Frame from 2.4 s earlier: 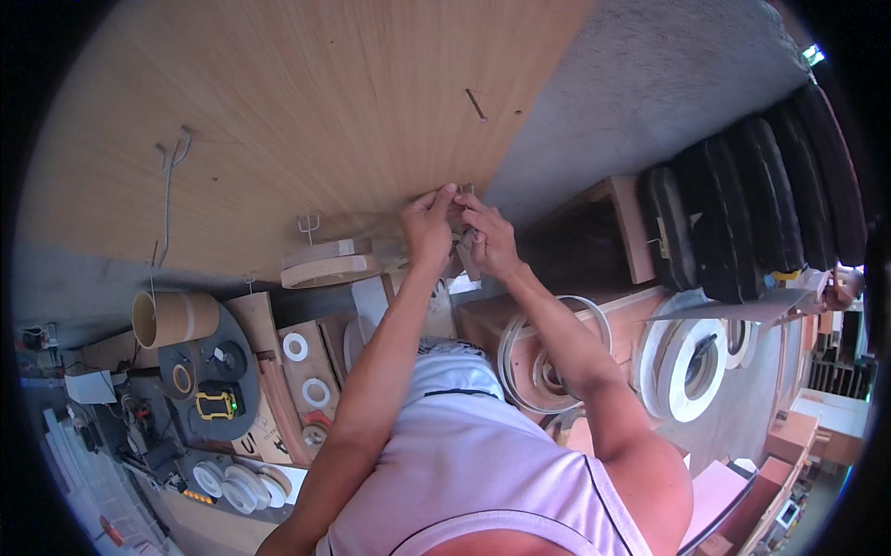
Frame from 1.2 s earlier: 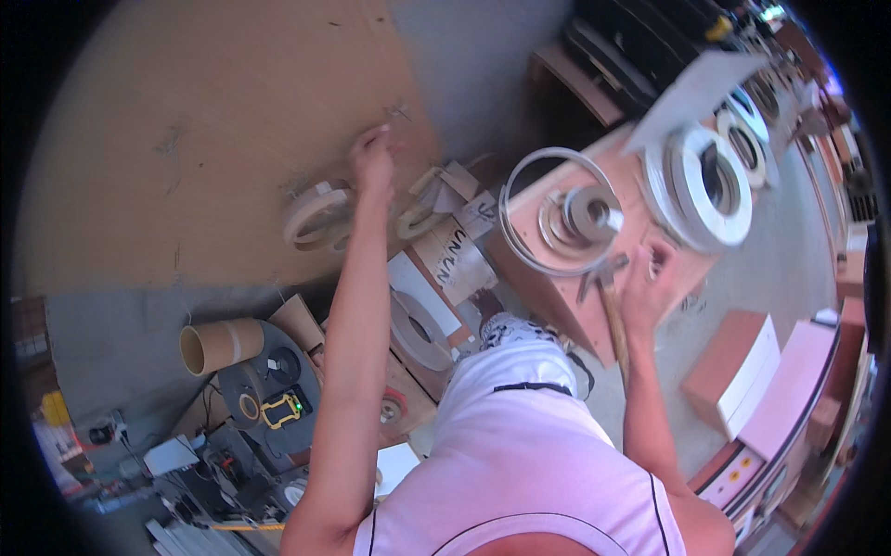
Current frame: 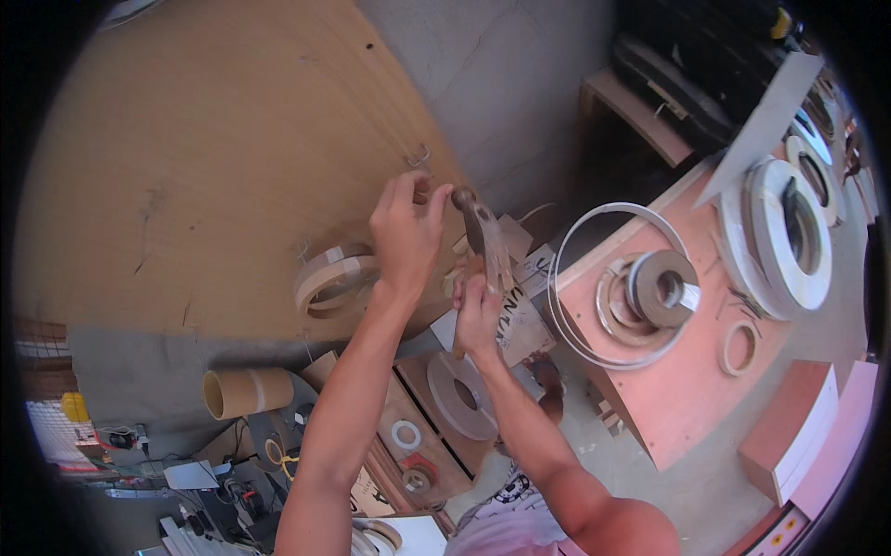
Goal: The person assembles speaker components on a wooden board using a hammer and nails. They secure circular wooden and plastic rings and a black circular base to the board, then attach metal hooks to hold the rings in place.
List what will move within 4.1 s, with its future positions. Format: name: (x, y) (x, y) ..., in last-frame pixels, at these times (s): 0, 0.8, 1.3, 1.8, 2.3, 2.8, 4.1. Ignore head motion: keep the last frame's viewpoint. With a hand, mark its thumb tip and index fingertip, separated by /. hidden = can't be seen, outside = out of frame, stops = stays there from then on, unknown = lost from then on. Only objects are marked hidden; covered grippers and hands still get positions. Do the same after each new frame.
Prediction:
claw hammer with wooden handle: (480, 250) (488, 225) (464, 213) (451, 210) (491, 241) (511, 274) (454, 246)
left hand: (445, 186)/(425, 180) (438, 178)/(431, 177) (434, 177)/(425, 178) (420, 176)/(411, 180) (454, 182)/(445, 173) (408, 156)/(430, 158) (446, 186)/(393, 188)
right hand: (470, 273)/(457, 271) (466, 229)/(459, 200) (457, 225)/(451, 214) (437, 223)/(443, 205) (484, 249)/(467, 248) (500, 279)/(483, 294) (440, 233)/(447, 239)

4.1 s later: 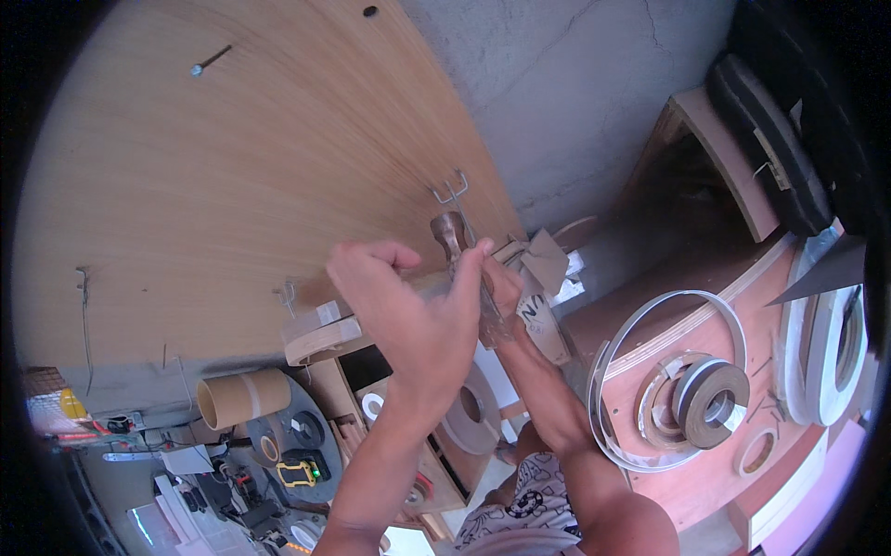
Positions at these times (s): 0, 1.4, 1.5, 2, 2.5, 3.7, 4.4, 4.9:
metal wire hook: (457, 200) (457, 200) (457, 200) (453, 205) (459, 198) (465, 184) hidden hidden
claw hammer with wooden handle: (476, 285) (503, 298) (521, 280) (527, 282) (539, 269) (545, 366) outside (693, 550)
left hand: (477, 247)/(400, 256) (457, 279)/(435, 277) (486, 258)/(465, 257) (471, 249)/(458, 254) (474, 245)/(456, 231) (469, 213)/(477, 190) (651, 388)/(617, 359) (708, 393)/(689, 359)
right hand: (461, 267)/(469, 274) (481, 290)/(485, 282) (489, 275)/(491, 260) (494, 269)/(484, 242) (519, 289)/(498, 265) (530, 397)/(520, 397) (646, 546)/(670, 535) (685, 495)/(708, 487)

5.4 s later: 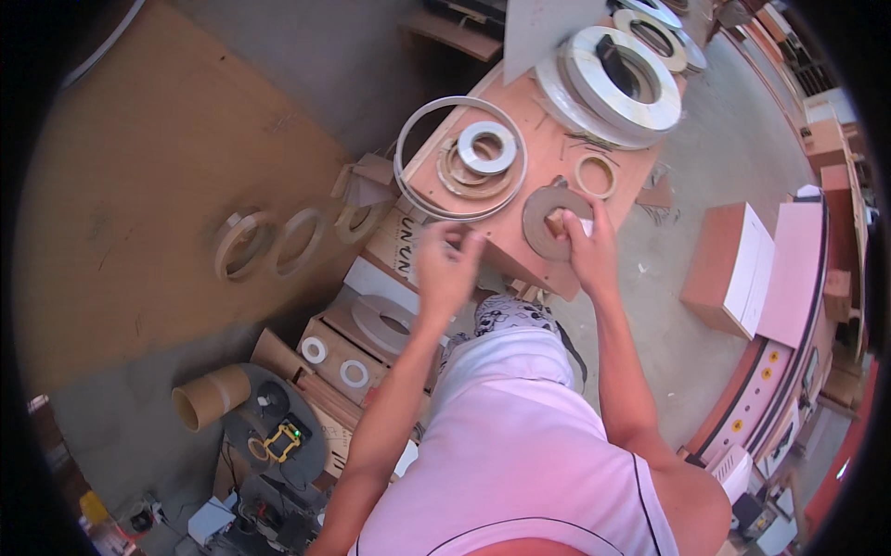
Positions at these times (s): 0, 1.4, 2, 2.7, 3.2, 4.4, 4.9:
dark brown edge banding roll: (555, 222) (295, 129) (291, 127) (274, 126) stops
small white edge banding roll: (486, 147) (486, 147) (486, 147) (475, 152) (281, 137) (282, 127) (282, 127)
medium tan edge banding coil: (471, 170) (471, 170) (471, 170) (471, 170) (471, 170) (475, 159) (340, 133)
small tan edge banding coil: (469, 167) (469, 167) (469, 167) (469, 167) (469, 167) (474, 155) (343, 145)
left hand: (480, 236)/(458, 228) (343, 334)/(343, 328) (349, 319)/(350, 316) (359, 294)/(357, 291) (374, 300)/(368, 294) (355, 321)/(355, 320) (334, 175)/(332, 174)
right hand: (565, 212)/(573, 193) (309, 123)/(313, 101) (308, 127)/(306, 105) (491, 182)/(466, 128) (277, 168)/(282, 106) (455, 189)/(469, 171) (357, 196)/(344, 178)

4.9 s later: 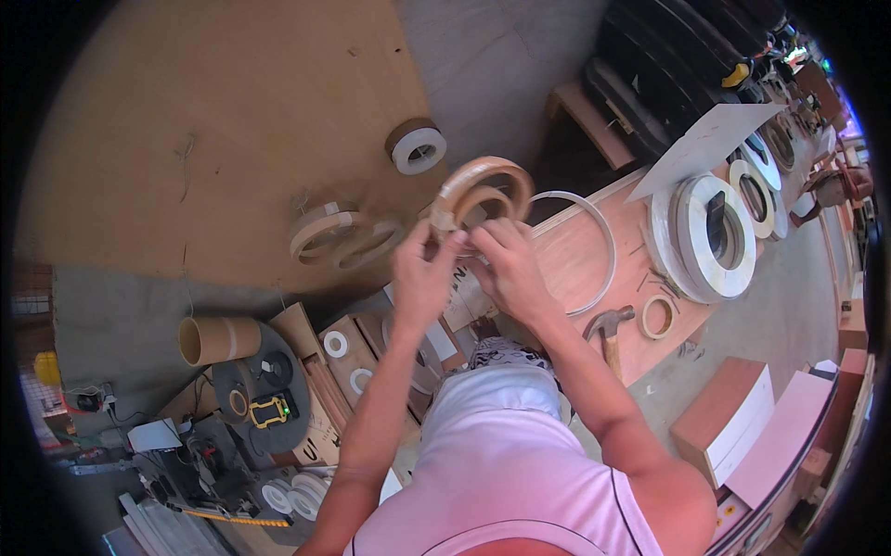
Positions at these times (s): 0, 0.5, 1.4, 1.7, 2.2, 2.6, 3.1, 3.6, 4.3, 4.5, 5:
medium tan edge banding coil: (483, 195) (420, 151) (413, 141) (414, 134) stops
small tan edge banding coil: (486, 211) (484, 193) (469, 127) (484, 139) (426, 155) (432, 159) (419, 156) (429, 156) stops
left hand: (463, 233)/(458, 226) (402, 162)/(391, 154) (384, 156)/(377, 154) (387, 156)/(376, 156) (409, 169)/(400, 162) (412, 169)/(393, 163) (401, 165)/(378, 159) (414, 186)/(375, 172) (439, 385)/(425, 379) (391, 445)/(383, 444) (244, 408)/(245, 410)
right hand: (471, 258)/(469, 238) (468, 228)/(473, 217) (452, 140)/(460, 136) (460, 154)/(465, 149) (429, 194)/(426, 179) (440, 170)/(450, 150) (432, 171)/(449, 154) (632, 312)/(668, 296) (461, 277)/(473, 274) (396, 351)/(399, 343) (310, 367)/(296, 362)

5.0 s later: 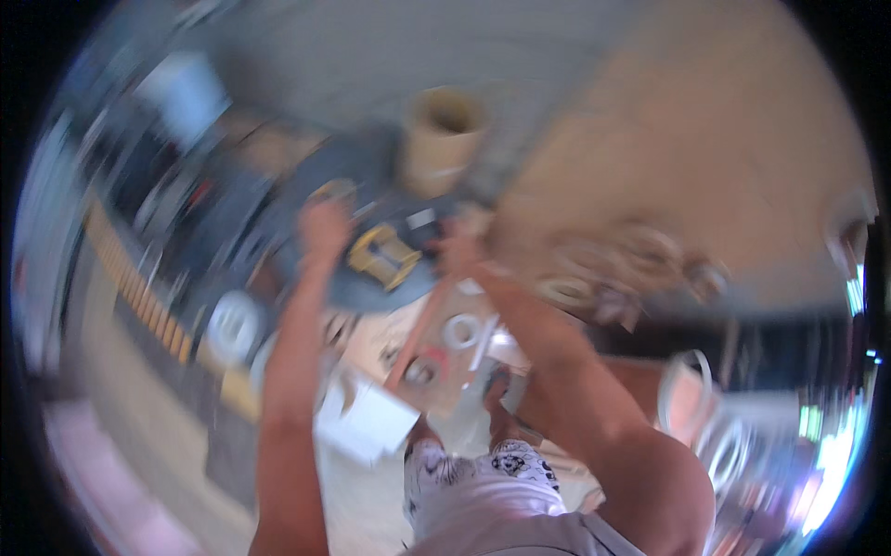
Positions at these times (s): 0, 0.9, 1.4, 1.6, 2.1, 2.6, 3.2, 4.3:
small light wood-colored ring: (333, 196) (652, 264) (708, 304) (710, 308) (709, 308) (706, 305) hidden (714, 306)
small black edge banding roll: (430, 229) (597, 409) (648, 420) (670, 401) (706, 369) (704, 380) (769, 320) (779, 259)
left hand: (345, 212)/(336, 212) (638, 264)/(639, 250) (704, 293)/(707, 286) (705, 298)/(710, 287) (709, 310)/(719, 291) (697, 316)/(719, 294) (677, 328)/(698, 300) (452, 442)/(432, 429)
right hand: (435, 266)/(427, 246) (582, 429)/(592, 414) (634, 443)/(643, 428) (654, 421)/(665, 409) (684, 380)/(701, 378) (683, 390)/(698, 388) (748, 321)/(764, 324) (767, 244)/(792, 248)

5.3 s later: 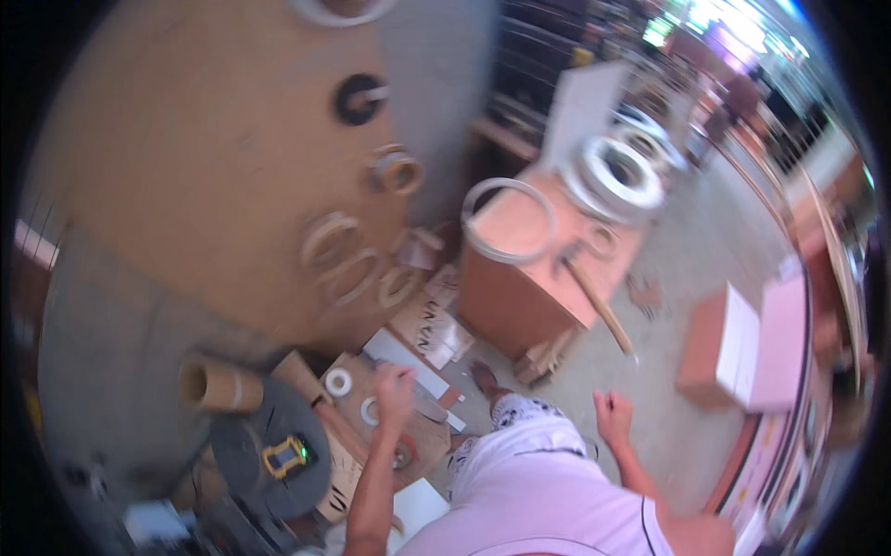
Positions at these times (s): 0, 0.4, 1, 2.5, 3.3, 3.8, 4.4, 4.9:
large black edge banding roll: hidden (630, 113) (630, 113) (630, 113) (600, 110) (677, 99) (736, 282) (659, 442)
left hand: (413, 376)/(410, 373) (489, 388)/(477, 388) (467, 418)/(455, 416) (646, 125)/(634, 129) (599, 106)/(581, 103) (679, 97)/(673, 77) (744, 285)/(736, 274) (674, 466)/(657, 493)
right hand: (591, 394)/(602, 408) (515, 343)/(535, 348) (559, 401)/(576, 392) (733, 359)/(733, 360) (739, 288)/(736, 295) (730, 231)/(730, 229) (759, 271)/(742, 269) (678, 405)/(656, 404)

